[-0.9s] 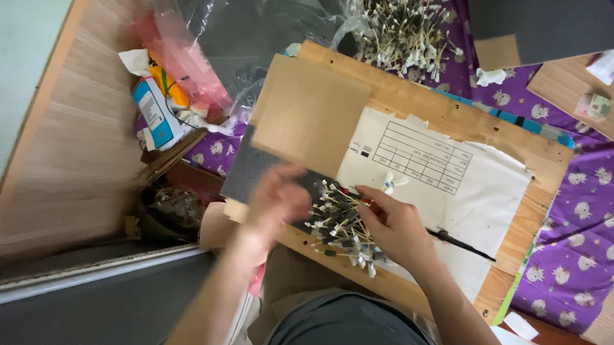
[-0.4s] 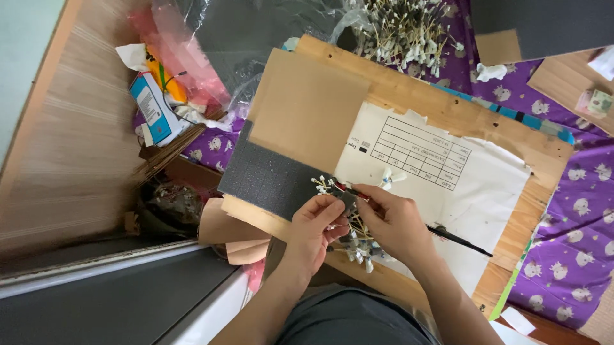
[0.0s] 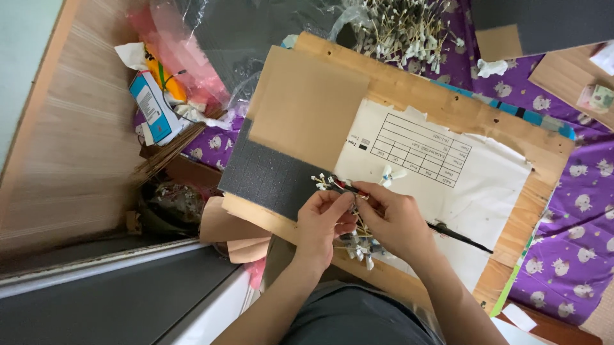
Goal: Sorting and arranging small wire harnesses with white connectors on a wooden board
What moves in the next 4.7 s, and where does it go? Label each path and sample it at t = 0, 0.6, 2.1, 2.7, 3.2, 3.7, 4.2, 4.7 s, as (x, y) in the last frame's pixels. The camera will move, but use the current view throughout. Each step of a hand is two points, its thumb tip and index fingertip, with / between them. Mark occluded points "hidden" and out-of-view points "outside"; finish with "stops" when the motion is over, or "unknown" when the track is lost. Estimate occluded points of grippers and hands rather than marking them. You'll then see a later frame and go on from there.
bundle of wire harnesses with white connectors: (353, 226) (353, 226) (352, 228) (352, 222) (359, 217) (421, 233) (468, 33) outside
left hand: (351, 196)/(343, 199) (322, 181)/(363, 196) (351, 255)/(352, 193) (335, 232)/(350, 191) (342, 213)/(351, 200) (293, 188)/(292, 161) (271, 186)/(273, 174) (261, 177)/(264, 169)
right hand: (362, 207)/(355, 190) (375, 215)/(372, 213) (344, 258)/(351, 197) (338, 251)/(353, 196) (343, 241)/(354, 191) (402, 244)/(407, 219) (452, 67)/(460, 60) outside

